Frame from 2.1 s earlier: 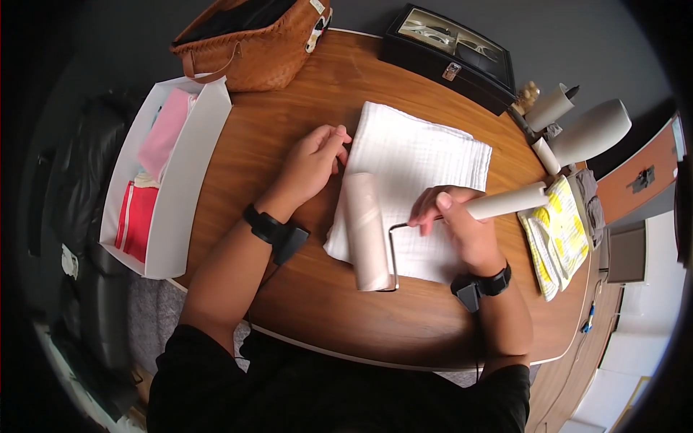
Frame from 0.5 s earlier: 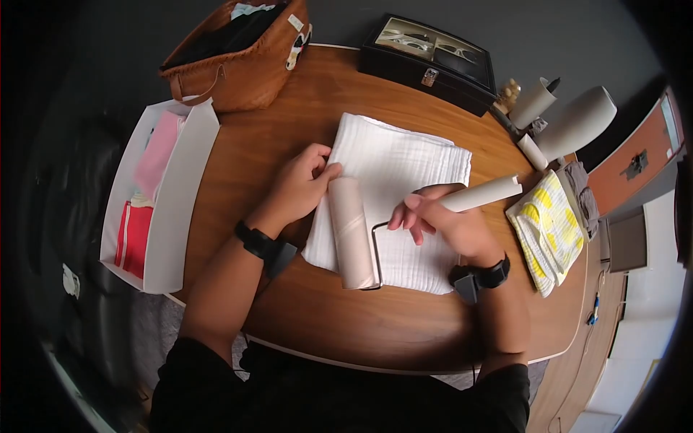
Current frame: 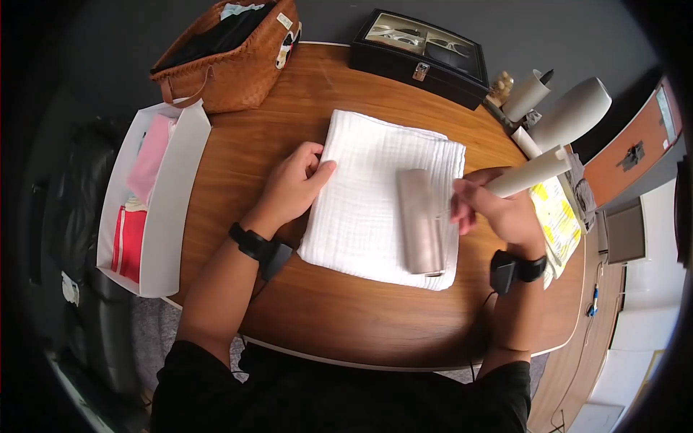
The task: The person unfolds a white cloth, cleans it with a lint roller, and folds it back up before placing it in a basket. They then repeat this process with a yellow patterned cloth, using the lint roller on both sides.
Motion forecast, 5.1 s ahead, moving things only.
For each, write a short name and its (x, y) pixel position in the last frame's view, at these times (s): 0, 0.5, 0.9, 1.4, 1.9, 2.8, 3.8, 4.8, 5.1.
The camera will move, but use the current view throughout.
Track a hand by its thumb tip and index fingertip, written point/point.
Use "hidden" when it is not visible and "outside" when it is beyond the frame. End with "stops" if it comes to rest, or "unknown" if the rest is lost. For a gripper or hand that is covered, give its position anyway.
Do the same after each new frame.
white cloth: (383, 197) (383, 197) (383, 197) (383, 197) (383, 197) (364, 145) (205, 27) stops
lint roller with white handle: (420, 222) (423, 226) (373, 228) (452, 224) (367, 228) (457, 167) (449, 166) (444, 168) (428, 152)
yellow lemon-patterned cloth: (556, 222) (556, 222) (556, 222) (556, 222) (556, 222) (556, 222) (556, 222) (569, 232) (600, 254)
left hand: (333, 164)/(324, 157) (332, 163)/(324, 158) (331, 163)/(324, 157) (331, 165)/(323, 153) (334, 165)/(320, 150) (355, 75)/(336, 59) (175, 39)/(175, 39) (541, 240)/(554, 234) (584, 228)/(592, 222)
right hand: (455, 187)/(456, 210) (446, 196)/(452, 224) (404, 198)/(409, 229) (459, 186)/(464, 208) (410, 198)/(410, 221) (516, 145)/(508, 155) (505, 143)/(498, 156) (487, 147)/(476, 154) (472, 145)/(467, 149)

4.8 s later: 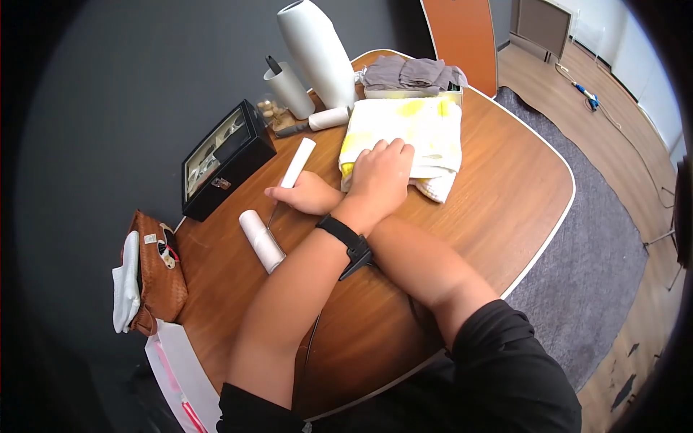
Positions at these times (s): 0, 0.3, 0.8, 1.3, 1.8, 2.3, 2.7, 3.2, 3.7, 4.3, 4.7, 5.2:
lint roller with white handle: (261, 240) (257, 234) (283, 217) (325, 182) (325, 181) (334, 172) (333, 173) (332, 173) (336, 170) (339, 167) (337, 168) (340, 151)
yellow lemon-patterned cloth: (417, 132) (432, 122) (93, 272) (245, 293) (267, 291) (269, 293) (259, 288) (240, 317) (280, 329) (273, 339) (267, 341) (291, 283)
left hand: (401, 175)/(407, 154) (377, 136)/(378, 118) (86, 323)/(82, 305) (209, 256)/(209, 262) (182, 275)/(185, 280) (225, 271)/(215, 250) (231, 251)/(222, 246) (278, 416)/(265, 402) (269, 353)/(251, 326) (236, 391)/(230, 398) (263, 378)/(248, 358) (287, 320)/(258, 288)
right hand: (269, 191)/(278, 198) (276, 191)/(282, 195) (292, 151)/(298, 164) (340, 111)/(347, 129) (338, 112)/(344, 125) (347, 101)/(348, 114) (345, 104)/(348, 116) (343, 104)/(346, 115) (348, 102)/(349, 114) (347, 102)/(348, 109) (346, 103)/(348, 111) (369, 89)/(367, 106)

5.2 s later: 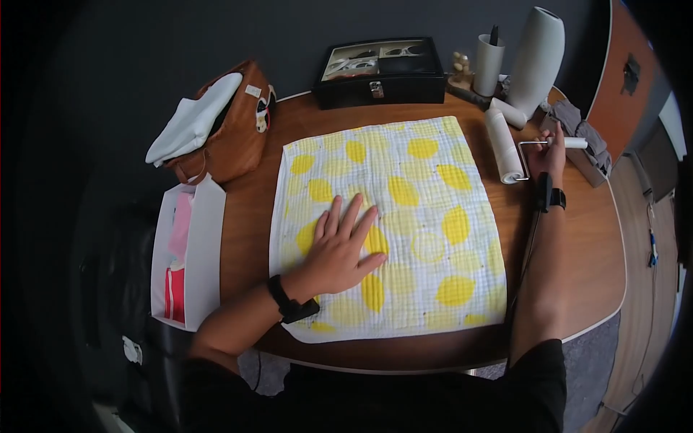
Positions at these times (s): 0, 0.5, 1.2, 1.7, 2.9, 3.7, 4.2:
lint roller with white handle: (504, 146) (439, 116) (416, 157) (372, 170) (396, 170) (434, 187) (467, 181)
left hand: (378, 259)/(371, 211) (329, 132)/(337, 130) (296, 150)/(303, 146) (294, 155)/(291, 146) (310, 154)/(311, 149) (302, 149)/(306, 146) (322, 186)/(326, 176)
right hand: (557, 122)/(549, 133) (516, 48)/(498, 73) (470, 99)/(458, 120) (435, 112)/(426, 133) (467, 127)/(466, 144) (515, 155)/(509, 162) (546, 141)/(535, 151)

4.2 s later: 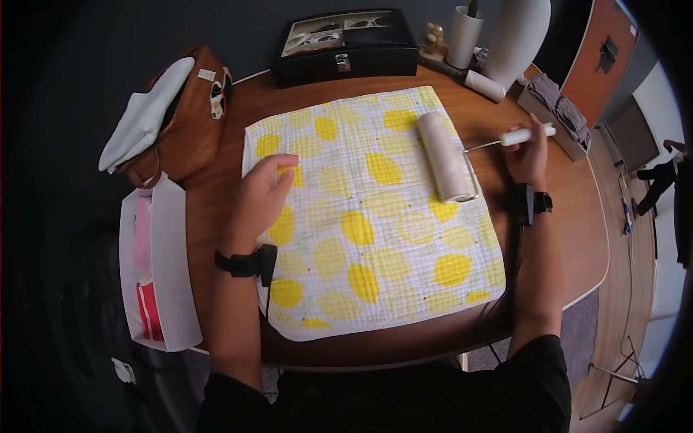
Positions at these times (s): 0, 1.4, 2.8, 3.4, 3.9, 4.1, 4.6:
lint roller with white handle: (446, 157) (352, 214) (386, 181) (471, 154) (445, 159) (456, 157) (366, 184)
left hand: (290, 173)/(293, 161) (220, 174)/(229, 165) (220, 173)/(226, 167) (221, 174)/(227, 168) stops
right hand: (530, 115)/(518, 125) (450, 136)/(447, 149) (488, 129)/(485, 135) (538, 133)/(539, 125) (529, 119)/(521, 123) (546, 119)/(538, 124) (463, 298)/(443, 259)

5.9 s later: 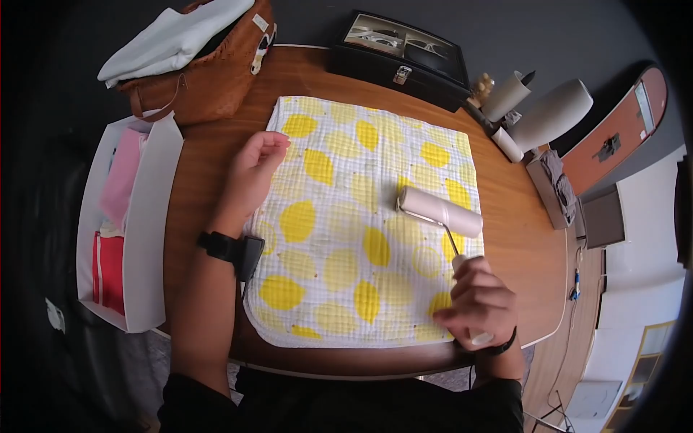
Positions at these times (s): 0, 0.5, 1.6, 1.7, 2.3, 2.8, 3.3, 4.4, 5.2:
lint roller with white handle: (440, 212) (459, 149) (463, 165) (459, 189) (463, 183) (466, 150) (469, 149) (477, 164) (466, 257)
left hand: (283, 149)/(286, 143) (306, 178)/(303, 144) (302, 177)/(303, 145) (302, 177)/(303, 144) (307, 178)/(304, 145) (303, 177)/(301, 146) (306, 176)/(302, 145) (291, 165)/(291, 143) (284, 229)/(265, 183)
right hand: (437, 306)/(440, 307) (462, 224)/(466, 211) (441, 259)/(457, 252) (430, 286)/(451, 275) (425, 285)/(446, 271) (457, 222)/(463, 201) (445, 231)/(456, 205) (452, 251)/(455, 215) (453, 338)/(453, 300)

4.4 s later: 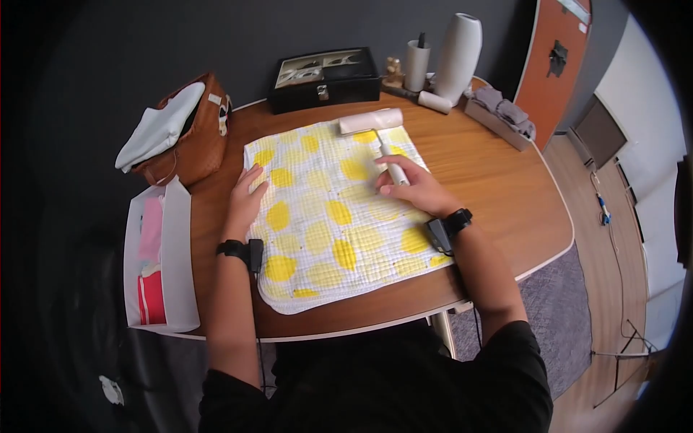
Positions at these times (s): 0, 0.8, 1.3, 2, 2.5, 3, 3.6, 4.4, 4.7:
lint roller with white handle: (370, 121) (381, 183) (401, 206) (399, 210) (395, 198) (407, 228) (418, 267) (366, 159) (256, 167)
left hand: (265, 184)/(262, 170) (270, 225)/(251, 201) (273, 234)/(256, 208) (273, 239)/(259, 214) (273, 239)/(249, 214) (273, 239)/(250, 214) (274, 239)/(257, 214) (260, 173)/(250, 160) (253, 170)/(249, 168)
right hand: (384, 190)/(378, 165) (422, 262)/(404, 228) (428, 294)/(414, 264) (455, 271)/(437, 247) (451, 266)/(432, 246) (479, 290)/(462, 282) (475, 343)/(454, 332) (386, 214)/(399, 211) (308, 203)/(313, 204)

